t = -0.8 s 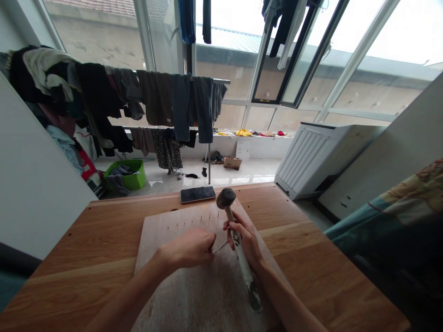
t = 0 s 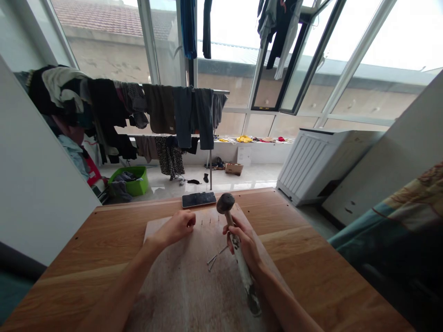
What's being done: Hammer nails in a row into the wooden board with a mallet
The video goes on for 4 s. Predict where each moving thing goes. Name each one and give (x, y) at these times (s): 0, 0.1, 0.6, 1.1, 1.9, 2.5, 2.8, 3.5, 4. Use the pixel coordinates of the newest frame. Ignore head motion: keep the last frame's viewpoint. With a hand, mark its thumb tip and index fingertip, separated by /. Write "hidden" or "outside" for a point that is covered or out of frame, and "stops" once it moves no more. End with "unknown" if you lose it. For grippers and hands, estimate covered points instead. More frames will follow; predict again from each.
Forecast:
rubber mallet with worn white handle: (237, 246) (236, 246) (235, 248) (219, 249) (213, 258) (245, 238) (241, 240) (234, 244) (231, 246)
metal nail: (201, 236) (200, 234) (194, 224) (193, 227) (192, 227) (201, 224) stops
left hand: (189, 226)/(192, 229) (190, 226)/(192, 229) (194, 228)/(195, 225) (192, 226)/(194, 227) (191, 226)/(193, 227) (230, 277)/(239, 259) (204, 252)/(217, 243) (193, 250)/(196, 255) (186, 245)/(194, 249)
right hand: (229, 226)/(223, 220) (228, 226)/(222, 219) (226, 228)/(220, 223) (210, 229)/(206, 223) (203, 241)/(197, 227) (243, 217)/(239, 222) (237, 219)/(234, 222) (228, 222)/(225, 222) (221, 225)/(221, 225)

